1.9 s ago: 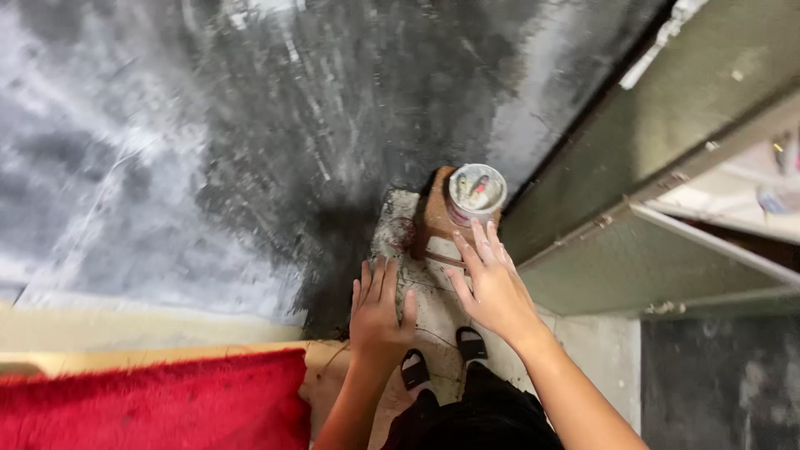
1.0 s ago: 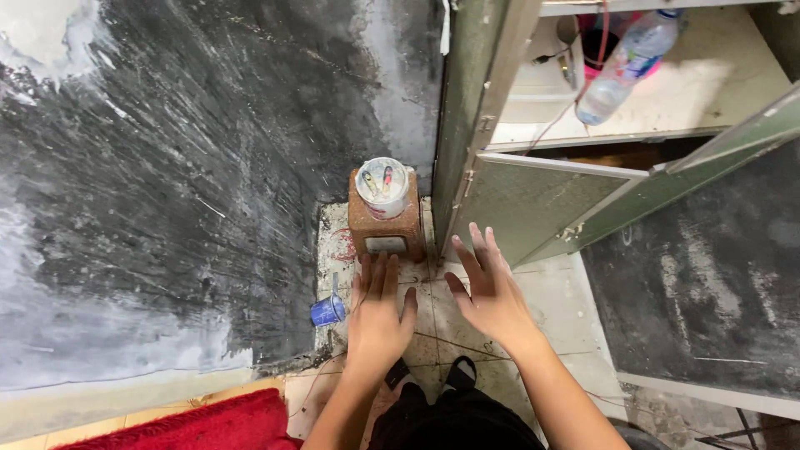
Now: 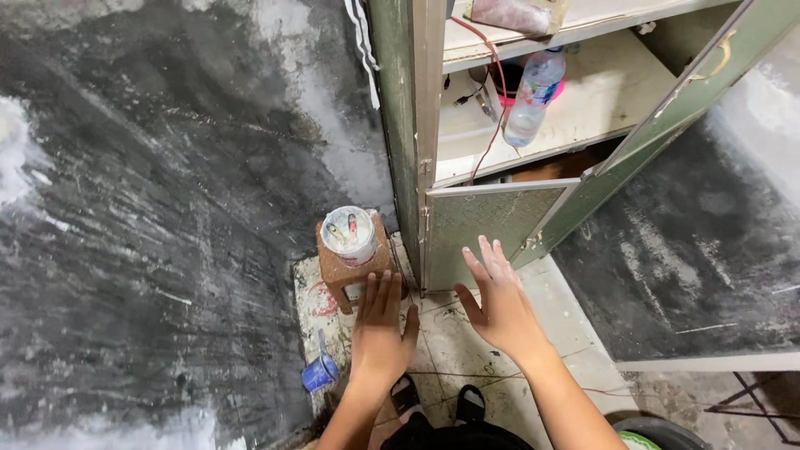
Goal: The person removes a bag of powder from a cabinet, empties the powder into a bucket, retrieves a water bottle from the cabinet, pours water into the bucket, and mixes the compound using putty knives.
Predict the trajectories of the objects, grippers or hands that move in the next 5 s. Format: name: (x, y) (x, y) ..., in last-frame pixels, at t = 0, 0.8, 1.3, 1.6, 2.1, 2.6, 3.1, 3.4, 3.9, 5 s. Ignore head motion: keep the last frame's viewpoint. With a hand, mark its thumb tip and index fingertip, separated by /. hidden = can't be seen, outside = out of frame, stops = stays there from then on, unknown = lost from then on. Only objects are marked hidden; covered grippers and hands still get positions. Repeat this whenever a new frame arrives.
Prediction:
left hand: (410, 307)/(393, 275) (378, 277)/(368, 248) (406, 245)/(395, 215) (460, 193)/(448, 158) (569, 7)/outside outside outside outside outside outside
right hand: (458, 292)/(466, 250) (423, 268)/(435, 231) (460, 224)/(466, 193) (518, 169)/(528, 132) (615, 2)/outside outside outside outside outside outside

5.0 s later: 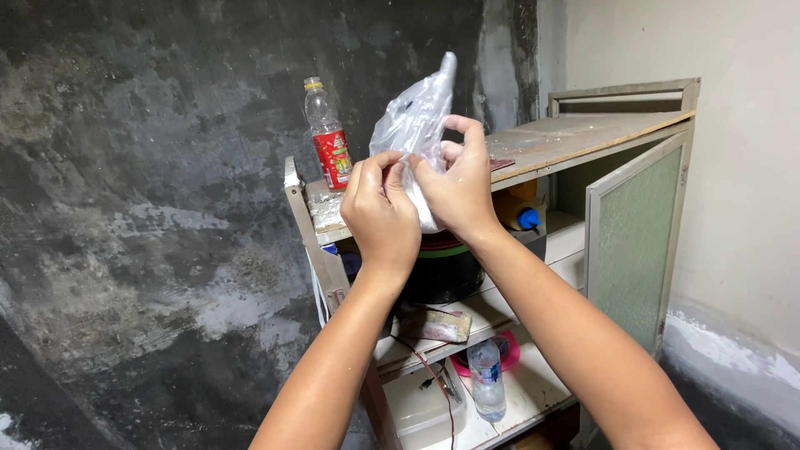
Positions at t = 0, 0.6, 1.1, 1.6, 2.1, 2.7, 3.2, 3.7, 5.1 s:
clear plastic bag of white powder: (415, 144) (436, 198) (430, 312) (367, 415) outside outside outside outside outside
left hand: (396, 164)/(398, 159) (419, 204)/(398, 171) (410, 322)/(397, 305) (303, 424)/(305, 415) outside outside outside outside outside
right hand: (412, 158)/(441, 124) (466, 177)/(474, 167) (461, 277)/(470, 266) (404, 375)/(418, 366) (360, 443)/(369, 437) outside outside/(291, 448) outside outside

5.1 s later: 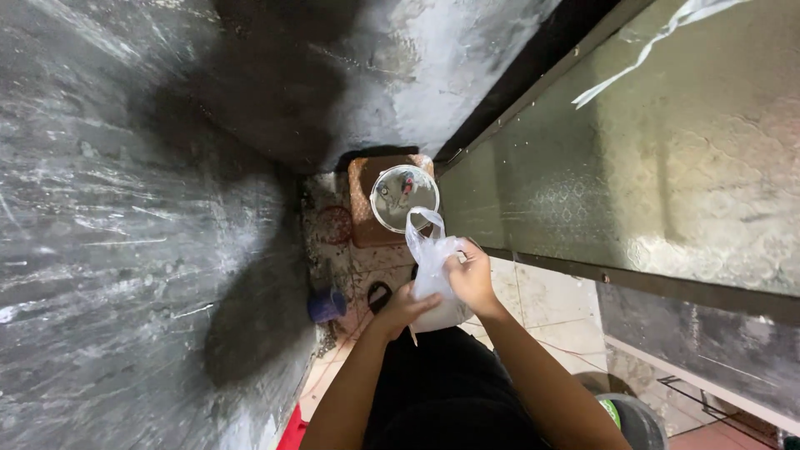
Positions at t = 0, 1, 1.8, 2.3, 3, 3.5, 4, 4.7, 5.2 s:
clear plastic bag of white powder: (435, 278) (416, 244) (411, 238) (409, 233) (408, 234) (409, 229) (411, 226) stops
left hand: (439, 298)/(440, 286) (420, 257)/(423, 256) (414, 248)/(418, 251) (411, 244)/(416, 249) (407, 243)/(414, 246) (409, 235)/(414, 238) (406, 228)/(414, 235) (411, 224)/(411, 226) (410, 224)/(419, 229)
right hand: (449, 257)/(440, 248) (419, 216)/(418, 209) (412, 208)/(411, 204) (412, 208)/(409, 207) (407, 225)/(415, 217) (410, 218)/(411, 211) (416, 212)/(413, 204) (419, 217)/(418, 209) (416, 217)/(423, 207)

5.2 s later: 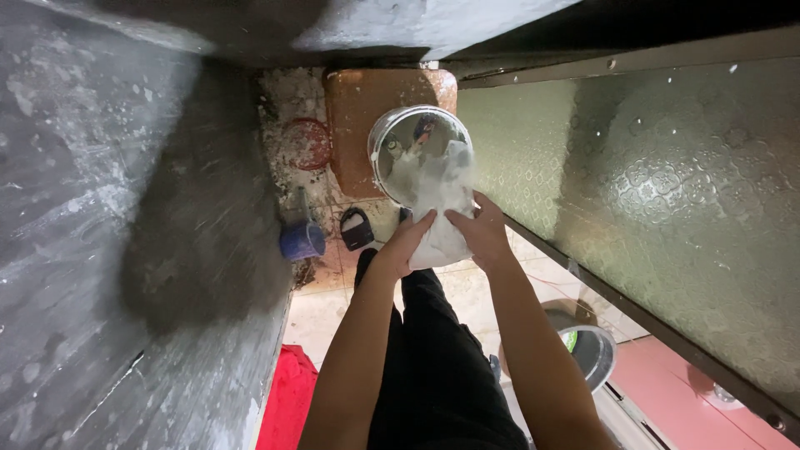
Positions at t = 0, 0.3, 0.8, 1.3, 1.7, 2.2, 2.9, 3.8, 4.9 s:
left hand: (432, 212)/(440, 211) (432, 211)/(437, 209) (434, 214)/(438, 209) (429, 213)/(429, 206) (430, 212)/(429, 206) (433, 217)/(428, 206) (446, 225)/(435, 200) (446, 240)/(443, 217) (437, 222)/(419, 202)
right hand: (448, 214)/(456, 191) (454, 203)/(452, 198) (451, 206)/(450, 198) (436, 211)/(439, 196) (444, 211)/(446, 192) (453, 210)/(451, 194) (441, 219)/(440, 204) (434, 206)/(434, 203) (435, 210)/(431, 204)

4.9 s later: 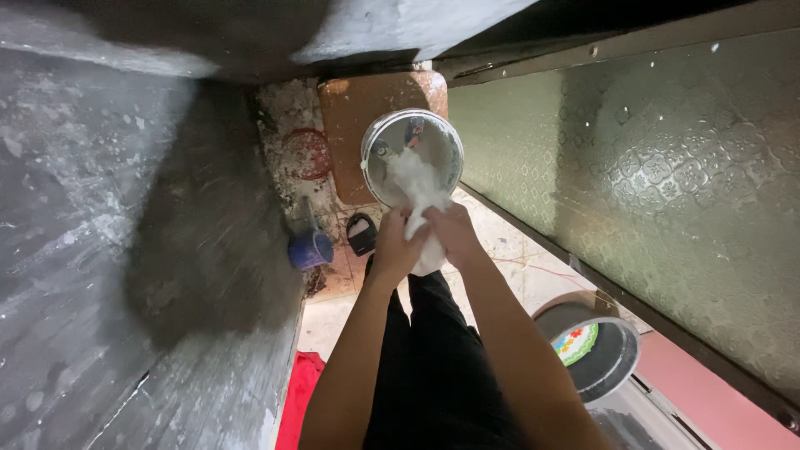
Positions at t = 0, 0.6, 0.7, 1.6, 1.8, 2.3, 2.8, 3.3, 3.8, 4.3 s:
clear plastic bag of white powder: (422, 204) (421, 207) (421, 207) (427, 206) (426, 209) (435, 210) (429, 211) (417, 219) (384, 222) (373, 196)
left hand: (429, 226)/(410, 207) (425, 231)/(410, 206) (424, 230)/(409, 207) (418, 236)/(404, 220) (422, 233)/(417, 225) (413, 223)/(415, 216) (400, 230)/(403, 224) (380, 241)/(385, 231) (359, 241)/(362, 231) (344, 191)/(351, 179)
right hand: (427, 213)/(423, 208) (419, 218)/(420, 204) (419, 219)/(421, 203) (442, 226)/(439, 221) (442, 233)/(438, 225) (443, 230)/(440, 219) (455, 222)/(447, 217) (448, 227)/(445, 222) (401, 237)/(399, 229) (369, 218)/(370, 219)

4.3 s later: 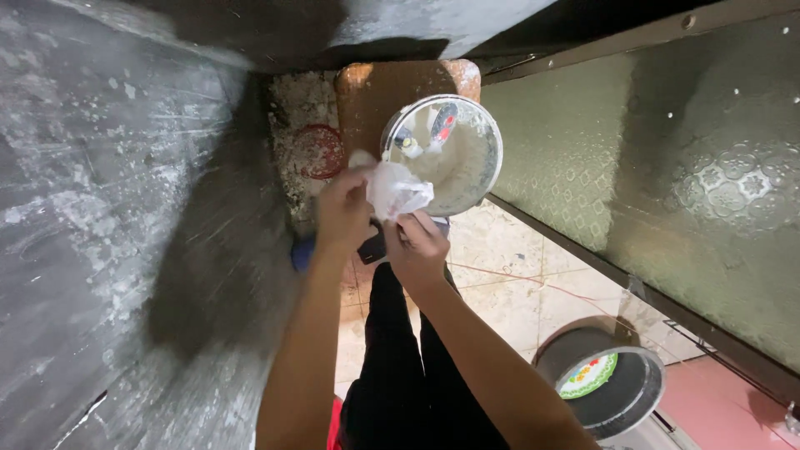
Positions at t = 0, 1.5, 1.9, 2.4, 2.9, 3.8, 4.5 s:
clear plastic bag of white powder: (396, 191) (369, 114) stops
putty knife with red and blue handle: (444, 126) (444, 126) (444, 126) (447, 129) (467, 162) (491, 164) (485, 179)
putty knife with black and yellow handle: (406, 141) (406, 141) (406, 141) (406, 141) (410, 140) (431, 154) (426, 177)
left hand: (363, 183)/(372, 168) (378, 190)/(367, 169) (415, 199)/(415, 184) (420, 178)/(419, 167) (428, 169)/(415, 147) (443, 161)/(437, 139) (438, 179)/(423, 177)
right hand: (392, 216)/(395, 217) (451, 170)/(456, 157) (436, 137)/(457, 119) (439, 130)/(455, 124) (472, 163)/(483, 151) (502, 168)/(515, 157) (494, 182)/(509, 186)

